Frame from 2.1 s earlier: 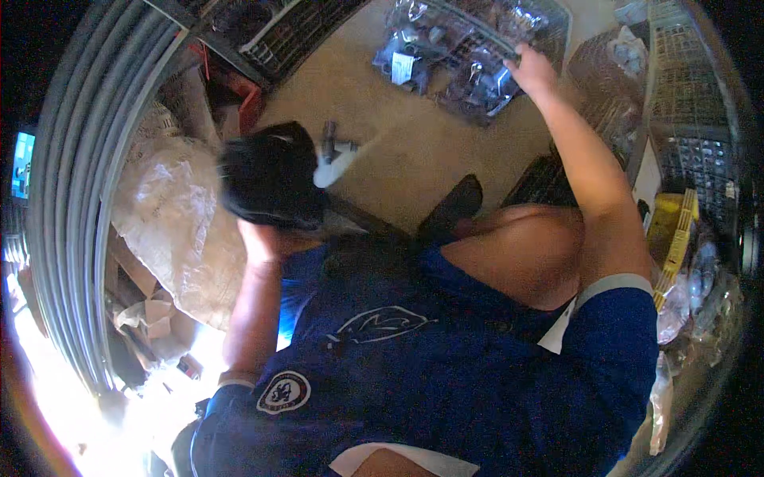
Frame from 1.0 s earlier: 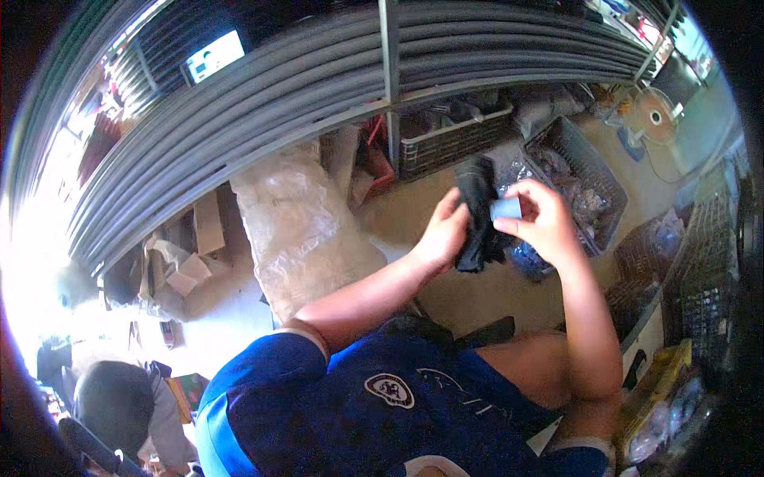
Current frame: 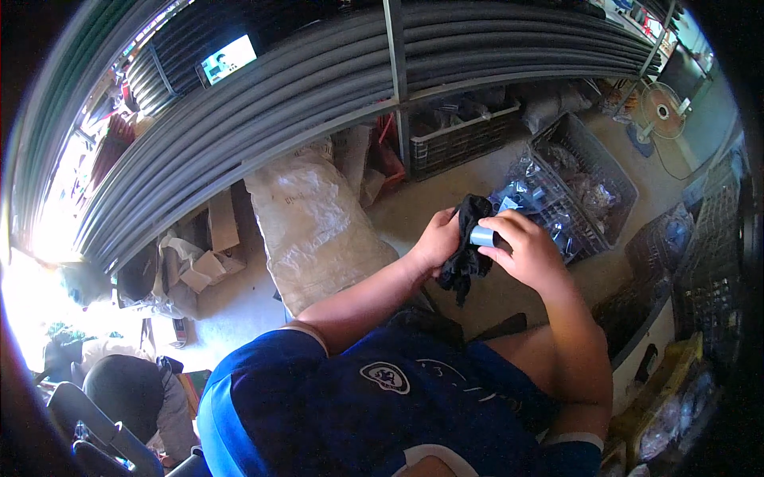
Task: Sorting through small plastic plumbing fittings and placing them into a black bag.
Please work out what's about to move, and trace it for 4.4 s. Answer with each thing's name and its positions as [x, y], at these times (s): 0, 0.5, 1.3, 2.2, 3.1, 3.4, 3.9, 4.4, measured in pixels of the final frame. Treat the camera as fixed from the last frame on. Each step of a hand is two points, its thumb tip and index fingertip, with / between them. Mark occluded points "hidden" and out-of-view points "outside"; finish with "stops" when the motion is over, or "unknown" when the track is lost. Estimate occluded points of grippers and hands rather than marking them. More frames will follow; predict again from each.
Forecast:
black cloth: [464, 244] [470, 215] [466, 239] [472, 237] [478, 214] [485, 228] [493, 209] [535, 208]
gray plastic pipe fitting: [486, 237] [481, 243] [482, 239] [489, 230] [510, 213] [500, 199] hidden hidden
left hand: [466, 208]/[480, 218] [463, 211]/[463, 213] [476, 194]/[477, 218] [479, 184]/[486, 207] [446, 176]/[492, 176] [495, 196]/[499, 201] [494, 182]/[472, 178] [531, 238]/[532, 175]
right hand: [485, 250]/[488, 225] [479, 233]/[479, 238] [480, 251]/[487, 227] [487, 235]/[491, 220] [512, 222]/[516, 185] [490, 230]/[502, 189] [537, 205]/[514, 210] [557, 196]/[529, 184]

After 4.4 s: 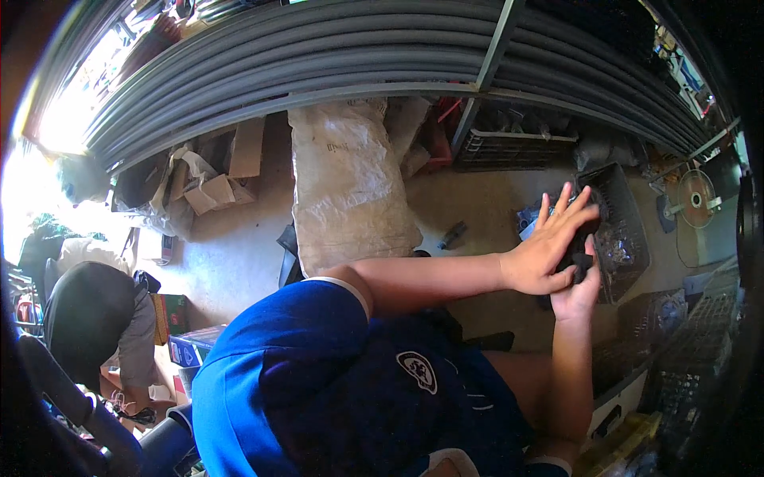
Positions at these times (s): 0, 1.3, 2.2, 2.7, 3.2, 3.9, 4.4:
black cloth: [579, 244] [560, 244] [567, 246] [556, 253] [559, 262] [558, 262] [539, 274]
gray plastic pipe fitting: hidden hidden [566, 254] [552, 246] [545, 252] [535, 260] hidden
left hand: [567, 271]/[591, 215] [554, 268]/[558, 228] [541, 281]/[557, 243] [528, 270]/[540, 258] [537, 231]/[552, 255] [531, 275]/[546, 256] [516, 269]/[541, 247]
right hand: [600, 242]/[577, 219] [572, 239]/[573, 221] [582, 257]/[595, 227] [553, 258]/[583, 238] [569, 260]/[582, 256] [569, 256]/[575, 238] [563, 255]/[556, 245]

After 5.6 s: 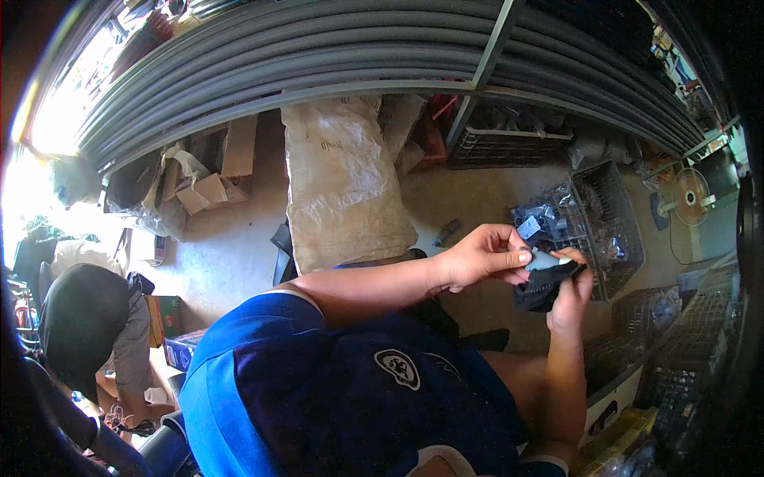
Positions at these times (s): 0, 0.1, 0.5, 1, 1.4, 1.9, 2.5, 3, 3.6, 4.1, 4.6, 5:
black cloth: [544, 284] [538, 280] [538, 279] [549, 277] [549, 285] [548, 236] [489, 272] [454, 275] [454, 284] [456, 271] [472, 246] [493, 237]
gray plastic pipe fitting: [541, 260] [528, 257] [528, 260] [533, 256] [529, 275] [522, 192] [569, 268] [586, 275] hidden hidden hidden hidden
gray plastic pipe fitting: [452, 227] [452, 227] [452, 227] [452, 227] [452, 227] [452, 227] [452, 227] [452, 227] [452, 227] [455, 240] [553, 261] [541, 279]
left hand: [526, 259]/[526, 256] [524, 273]/[523, 257] [529, 271]/[526, 258] [527, 263]/[531, 250] [523, 282]/[532, 271] [491, 189]/[519, 194] [497, 281]/[497, 275] [458, 281]/[462, 270] [461, 286]/[466, 267] [459, 258]/[451, 256] [474, 252]/[466, 246] [512, 211]/[516, 221]
right hand: [561, 265]/[556, 256] [562, 258]/[548, 254] [570, 255]/[551, 245] [572, 257]/[558, 243] [570, 262]/[573, 252] [569, 243]/[565, 232] [565, 277]/[571, 260] [582, 276]/[589, 268] [556, 246]/[560, 240] [455, 247]/[451, 235] [549, 275]/[551, 258] [530, 288]/[541, 265]

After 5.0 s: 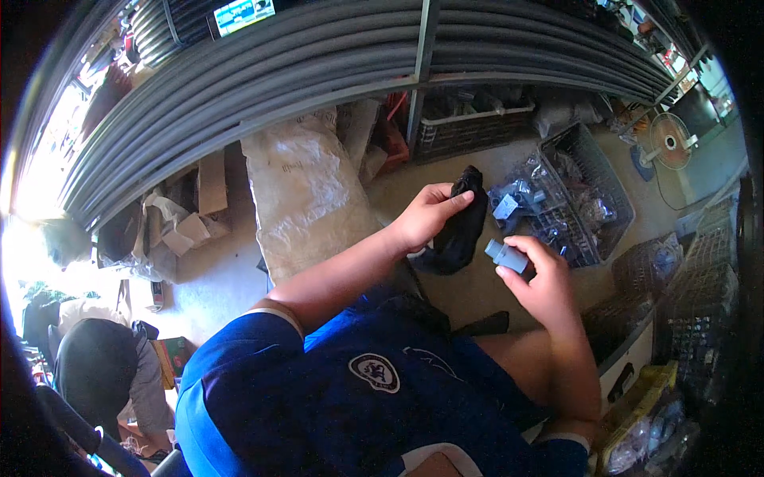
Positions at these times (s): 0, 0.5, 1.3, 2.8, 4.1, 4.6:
black cloth: [458, 224] [503, 207] [491, 228] [503, 238] [516, 229] [507, 227]
gray plastic pipe fitting: [509, 258] [527, 258] [515, 245] [521, 238] [520, 253] [523, 245]
left hand: [472, 194]/[479, 204] [480, 217]/[513, 205] [502, 207]/[503, 204] [517, 200]/[518, 211] [514, 219]/[509, 211] [516, 205]/[517, 205]
right hand: [505, 268]/[512, 242] [516, 265]/[534, 247] [505, 253]/[518, 231] [517, 245]/[526, 233] [520, 243]/[519, 233] [515, 248]/[529, 231]

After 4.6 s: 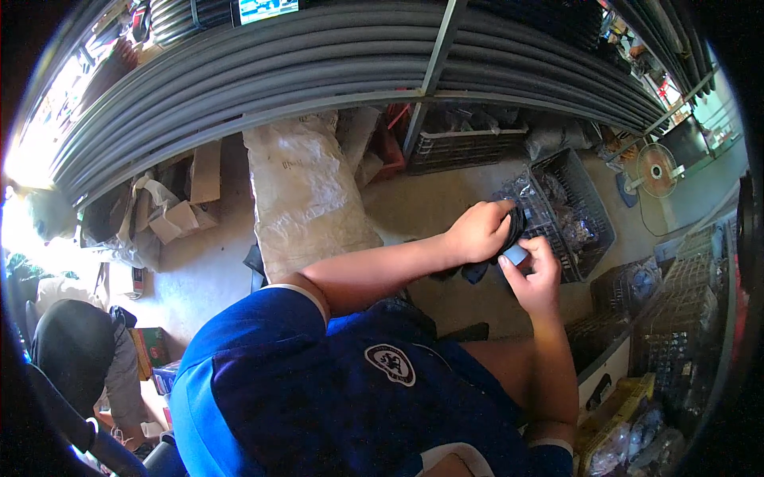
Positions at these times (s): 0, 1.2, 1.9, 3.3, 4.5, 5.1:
black cloth: [499, 238] [510, 252] [487, 231] [489, 254] [476, 261] [478, 261]
gray plastic pipe fitting: [516, 254] hidden [518, 242] hidden [498, 260] [498, 261]
left hand: [509, 219]/[509, 219] [522, 231]/[529, 227] [490, 212]/[500, 220] [496, 232]/[499, 246] [495, 233]/[496, 241] [494, 234]/[493, 238]
right hand: [505, 258]/[519, 244] [509, 255]/[520, 232] [513, 253]/[525, 232] [492, 254]/[502, 262] [491, 266]/[502, 254] [494, 261]/[501, 257]

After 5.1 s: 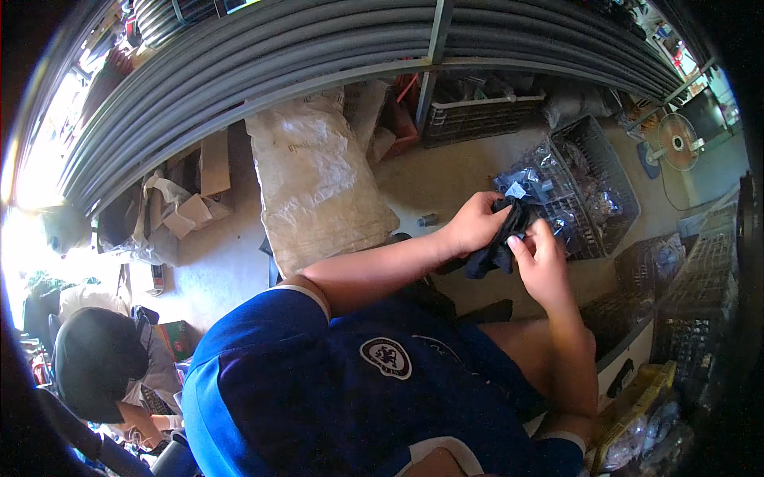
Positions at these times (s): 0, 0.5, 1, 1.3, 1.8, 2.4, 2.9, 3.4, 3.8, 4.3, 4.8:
black cloth: [498, 238] [444, 229] [416, 189] [396, 176] [412, 180] [422, 183] [476, 211] [449, 198] [454, 193] [468, 204] [460, 223]
gray plastic pipe fitting: [519, 240] [550, 225] [585, 232] hidden hidden hidden hidden hidden hidden hidden hidden
gray plastic pipe fitting: [427, 219] [427, 219] [427, 219] [427, 219] [435, 230] [444, 242] [488, 186] [468, 197] [474, 201] [492, 190] [478, 229]
left hand: [514, 209]/[514, 213] [439, 191]/[451, 199] [405, 179]/[411, 171] [407, 187]/[403, 165] [402, 171]/[411, 165] [420, 181]/[420, 173] [460, 173]/[470, 170] [438, 164]/[447, 171] [453, 162]/[458, 162] [468, 171]/[476, 173] [459, 192]/[467, 193]
right hand: [515, 239]/[522, 235] [555, 238]/[570, 230] [584, 237]/[594, 236] [577, 242]/[587, 240] [569, 229]/[577, 230] [444, 249]/[450, 242] [483, 198]/[483, 181] [455, 197]/[464, 189] [464, 205]/[476, 191] [479, 195]/[493, 184] [472, 237]/[480, 220]

